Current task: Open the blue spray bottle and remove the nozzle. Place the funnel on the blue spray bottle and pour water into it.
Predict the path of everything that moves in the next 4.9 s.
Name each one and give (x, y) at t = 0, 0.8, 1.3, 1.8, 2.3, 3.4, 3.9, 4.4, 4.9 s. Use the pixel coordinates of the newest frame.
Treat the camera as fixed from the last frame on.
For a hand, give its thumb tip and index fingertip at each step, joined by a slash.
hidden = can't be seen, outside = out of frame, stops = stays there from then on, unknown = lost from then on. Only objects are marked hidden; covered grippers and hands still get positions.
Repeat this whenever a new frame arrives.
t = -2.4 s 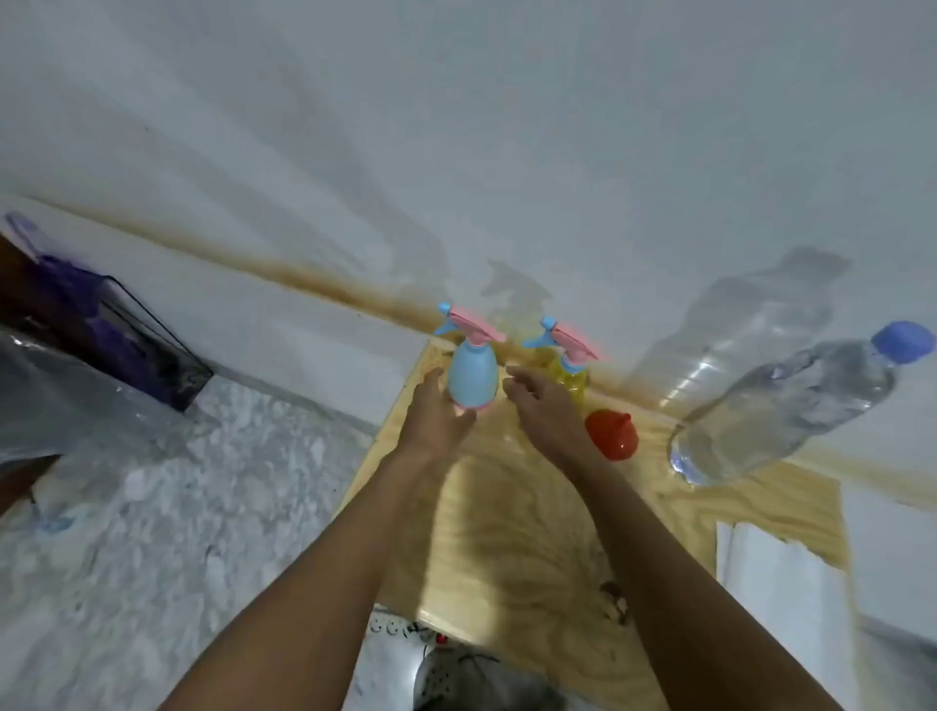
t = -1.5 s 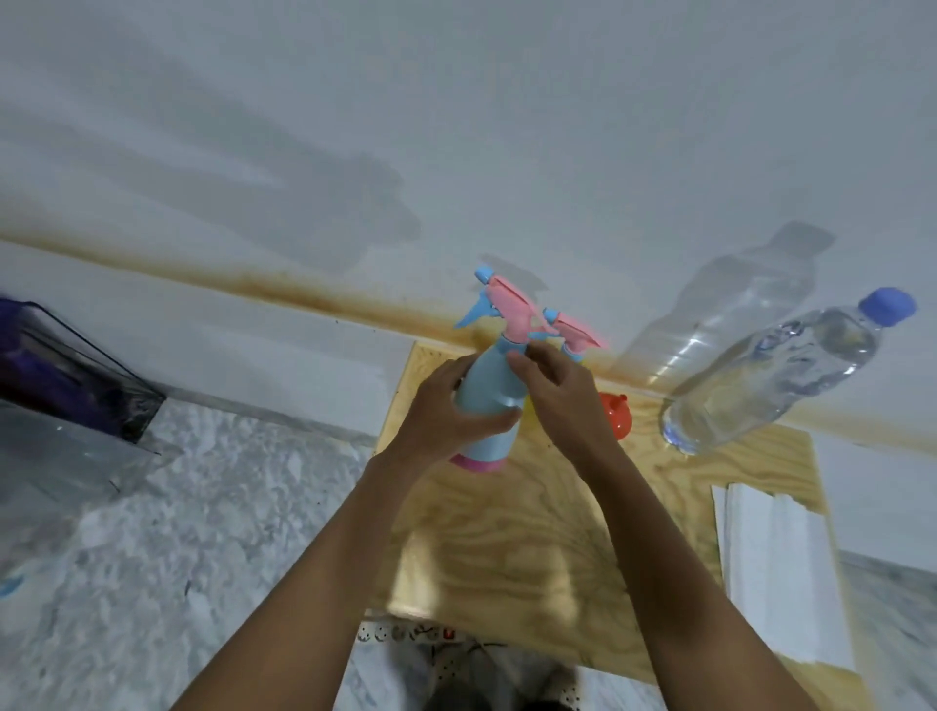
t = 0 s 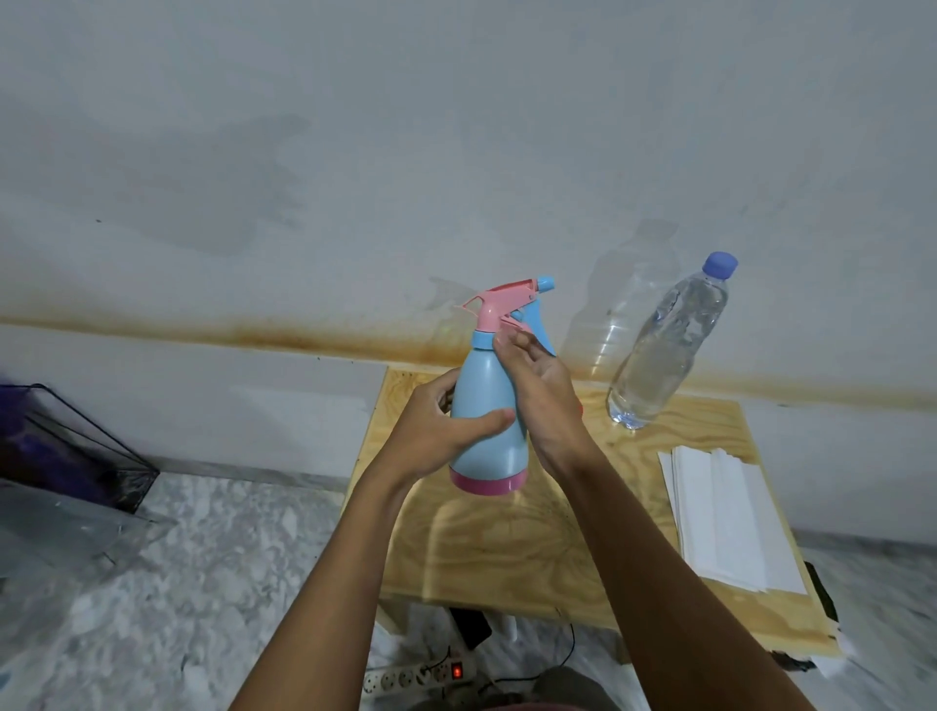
light blue spray bottle with pink base: (488, 415) (491, 436) (487, 466) (502, 482) (501, 481) (503, 489) stops
pink and blue spray nozzle with tube: (507, 303) (534, 286) (578, 359) (551, 440) stops
red plastic funnel: (559, 403) (559, 403) (559, 403) (559, 403) (559, 403) (554, 408) (527, 419) (517, 439) (517, 440)
left hand: (511, 413)/(500, 381) (520, 445)/(496, 389) (518, 478)/(484, 439) (538, 490)/(497, 451) (527, 487)/(502, 454) (537, 461)/(497, 401) (501, 398)/(502, 392) (490, 416)/(490, 442) (488, 424)/(493, 418)
right hand: (489, 337)/(485, 333) (539, 323)/(525, 319) (590, 384)/(579, 389) (560, 439)/(553, 463) (573, 425)/(583, 420) (575, 380)/(574, 381) (561, 392)/(548, 389) (544, 429)/(537, 428) (543, 425)/(537, 419)

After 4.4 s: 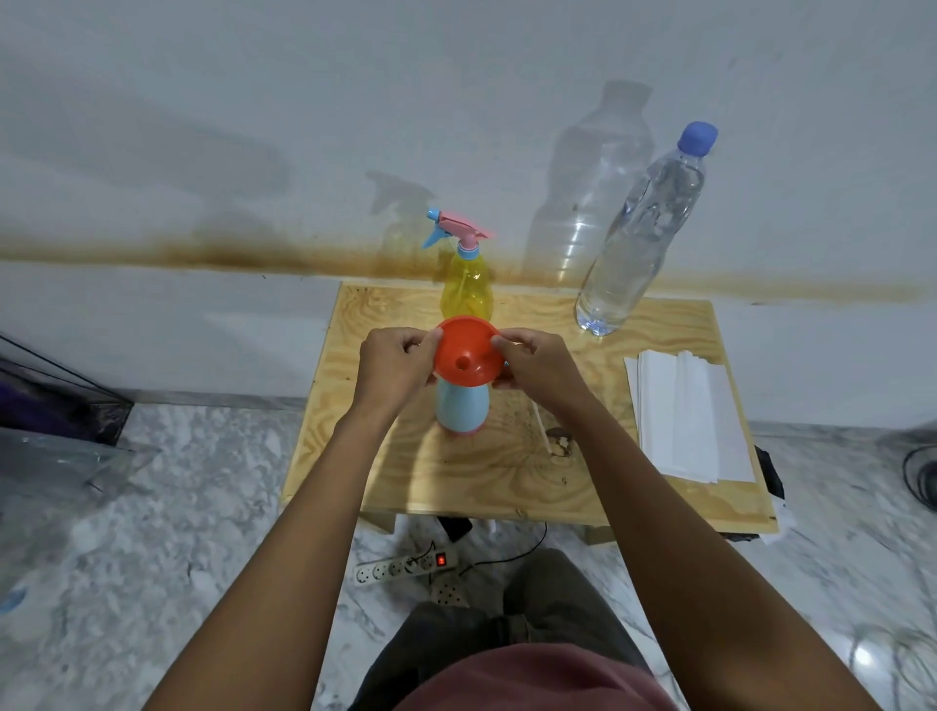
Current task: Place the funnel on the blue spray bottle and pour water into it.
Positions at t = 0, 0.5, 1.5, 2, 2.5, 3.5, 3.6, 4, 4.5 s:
large clear plastic water bottle: (640, 242) (640, 242) (640, 242) (647, 242) (636, 303) (625, 323) stops
blue bottle cap: (697, 138) (697, 138) (697, 138) (696, 157) (693, 210) (695, 219) stops
left hand: (437, 329)/(439, 357) (436, 337)/(442, 331) (714, 181)/(665, 135) (717, 194)/(695, 183) (710, 256)/(694, 243) (696, 276)/(672, 246) (699, 276)/(677, 249) (687, 278)/(671, 248) (692, 276)/(669, 242)
right hand: (496, 340)/(491, 339) (495, 336)/(490, 331) (663, 236)/(705, 203) (650, 242)/(674, 218) (643, 301)/(668, 268) (650, 223)/(671, 221) (656, 225)/(672, 223) (658, 236)/(658, 195) (682, 241)/(649, 219)

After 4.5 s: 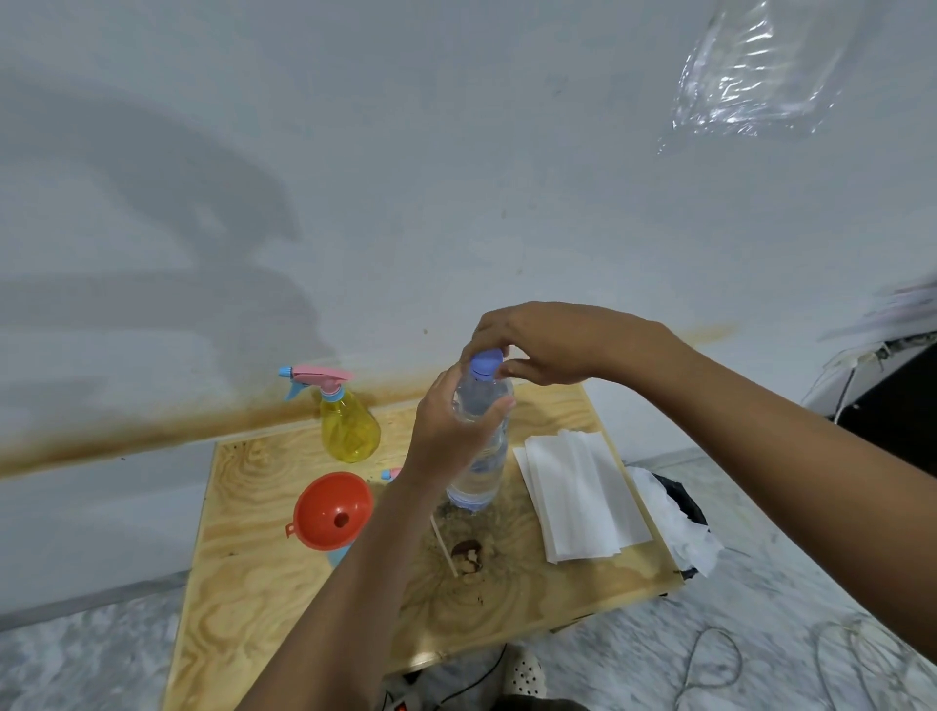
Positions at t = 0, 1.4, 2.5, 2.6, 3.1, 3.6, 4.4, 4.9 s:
large clear plastic water bottle: (479, 438) (487, 430) (475, 422) (475, 415) (472, 407) (484, 486) (491, 523) (499, 526)
blue bottle cap: (486, 361) (509, 512) stops
left hand: (512, 395)/(490, 365) (511, 397)/(490, 369) (489, 416)/(470, 373) (487, 406)/(465, 368) (348, 421)/(309, 391) (292, 520)/(295, 512) (293, 523)/(307, 523) (294, 522)/(306, 523)
right hand: (489, 372)/(461, 356) (513, 507)/(507, 497) (454, 443)/(470, 383) (457, 430)/(468, 377) (440, 407)/(441, 321) (426, 480)/(401, 413) (417, 519)/(392, 470) (421, 524)/(393, 478)

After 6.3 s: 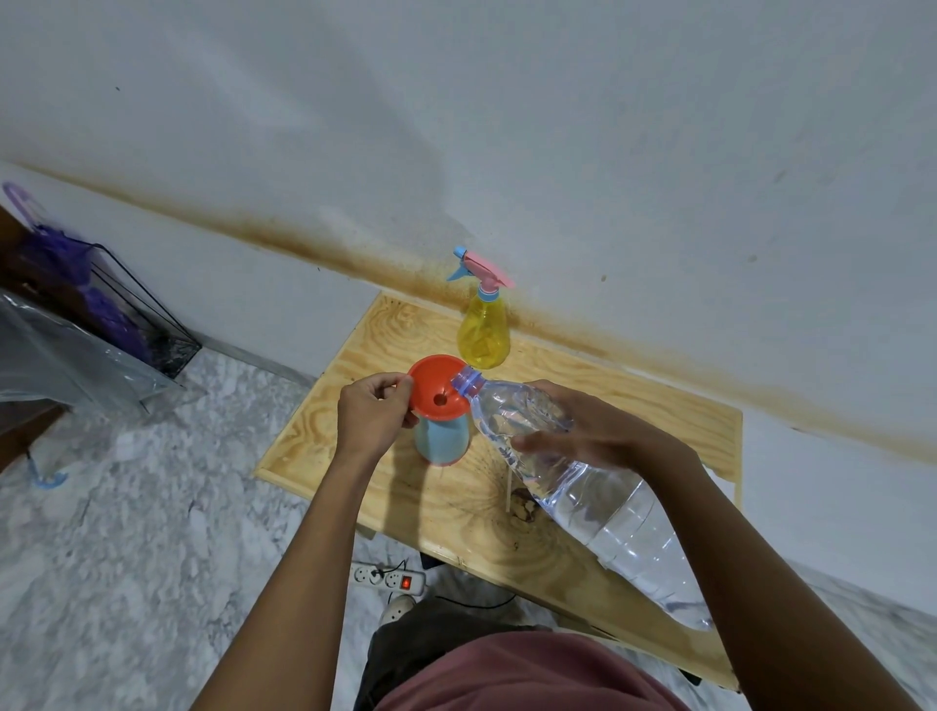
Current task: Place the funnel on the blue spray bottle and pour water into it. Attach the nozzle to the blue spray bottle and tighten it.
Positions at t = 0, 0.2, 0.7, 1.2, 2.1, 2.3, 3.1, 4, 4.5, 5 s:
red plastic funnel: (438, 387) (439, 386) (438, 387) (440, 388) (441, 387) (441, 387) (441, 388) (526, 403) (544, 465) (530, 464)
large clear plastic water bottle: (586, 495) (587, 495) (585, 496) (572, 463) (611, 341) (615, 349) (618, 359) stops
left hand: (407, 378)/(415, 385) (406, 380)/(414, 386) (406, 379)/(414, 385) (408, 378)/(415, 387) (407, 377)/(416, 384) (408, 378)/(416, 384) (404, 382)/(413, 385) (414, 389)/(413, 369) (448, 430)/(437, 393) (449, 431)/(438, 397)
right hand: (512, 439)/(506, 395) (511, 438)/(507, 396) (507, 439)/(506, 396) (523, 434)/(529, 363) (601, 312)/(663, 287) (604, 323)/(670, 301) (564, 376)/(639, 379) (547, 403)/(551, 392) (568, 476)/(568, 461) (542, 438)/(547, 426)

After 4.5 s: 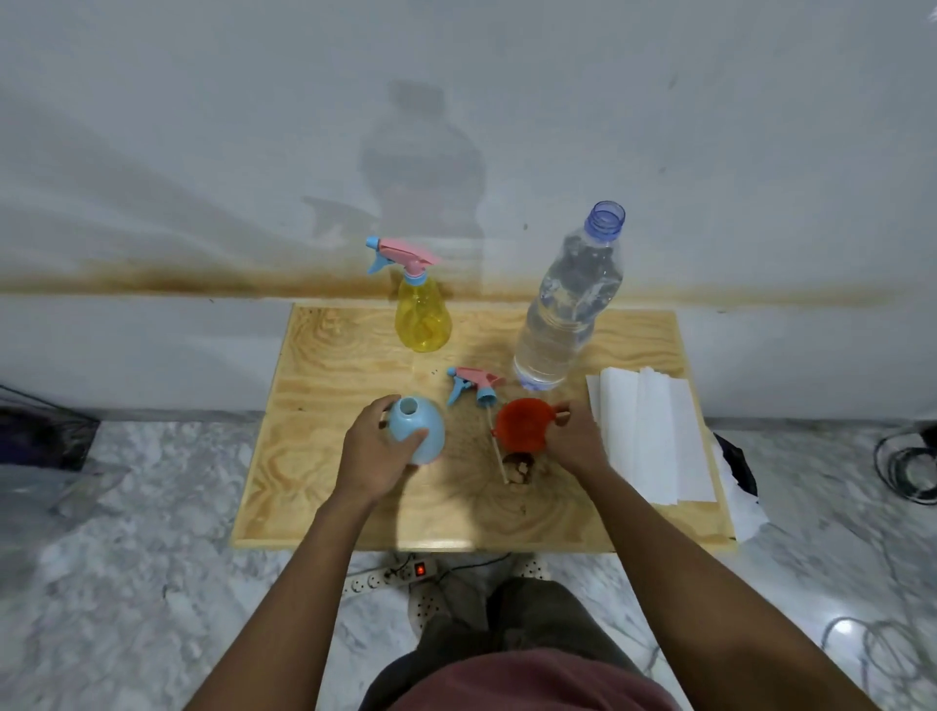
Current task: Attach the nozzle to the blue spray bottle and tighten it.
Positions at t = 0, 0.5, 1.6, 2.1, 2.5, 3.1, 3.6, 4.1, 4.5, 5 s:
light blue spray bottle with pink base: (416, 430) (418, 429) (415, 428) (391, 423) (357, 434) (334, 443) (333, 434) (337, 425) (354, 431) (355, 439)
pink and blue spray nozzle with tube: (474, 381) (474, 381) (460, 334) (474, 262) (354, 329) (292, 365) (278, 330) (294, 315) (321, 331) (272, 340)
red plastic funnel: (524, 427) (515, 426) (510, 452) stops
left hand: (424, 430)/(399, 396) (425, 431)/(401, 400) (443, 438)/(411, 403) (413, 442)/(384, 398) (384, 453)/(347, 391) (359, 452)/(327, 401) (355, 445)/(324, 379) (363, 430)/(330, 368) (375, 438)/(354, 379) (363, 445)/(348, 389)
right hand: (551, 429)/(546, 415) (517, 405)/(517, 390) (462, 355)/(460, 351) (467, 299)/(456, 276) (361, 350)/(347, 335) (299, 394)/(311, 376) (309, 380)/(306, 360) (300, 368)/(300, 331) (292, 376)/(329, 332) (296, 370)/(319, 331)

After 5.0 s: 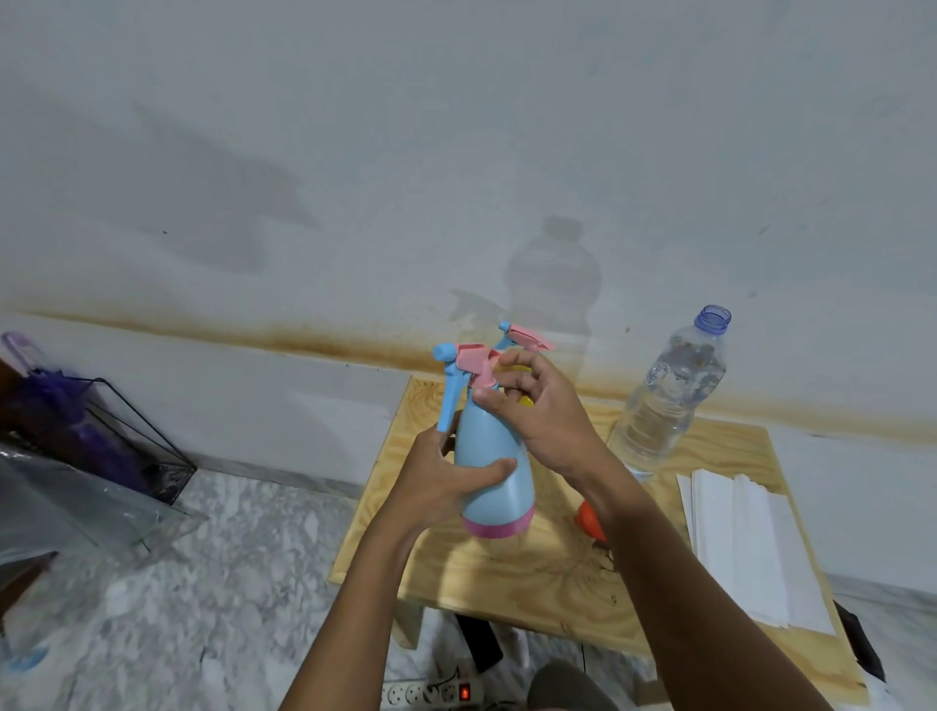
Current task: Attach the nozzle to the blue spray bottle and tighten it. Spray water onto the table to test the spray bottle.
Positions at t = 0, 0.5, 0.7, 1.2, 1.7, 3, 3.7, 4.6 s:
light blue spray bottle with pink base: (493, 466) (500, 495) (499, 481) (504, 493) (570, 524) (565, 521) (559, 511) (578, 515)
pink and blue spray nozzle with tube: (470, 364) (486, 380) (490, 370) (497, 382) (545, 426) (506, 448) (500, 437) (509, 446)
left hand: (514, 461)/(494, 423) (511, 498)/(511, 446) (522, 477)/(511, 429) (525, 492)/(523, 446) (470, 537)/(432, 507) (479, 531)/(428, 507) stops
right hand: (474, 392)/(493, 367) (481, 405)/(464, 405) (485, 401)/(475, 397) (484, 406)/(481, 401) (520, 427)/(512, 421) (479, 441)/(493, 471) (477, 434)/(494, 462) (482, 433)/(497, 474)

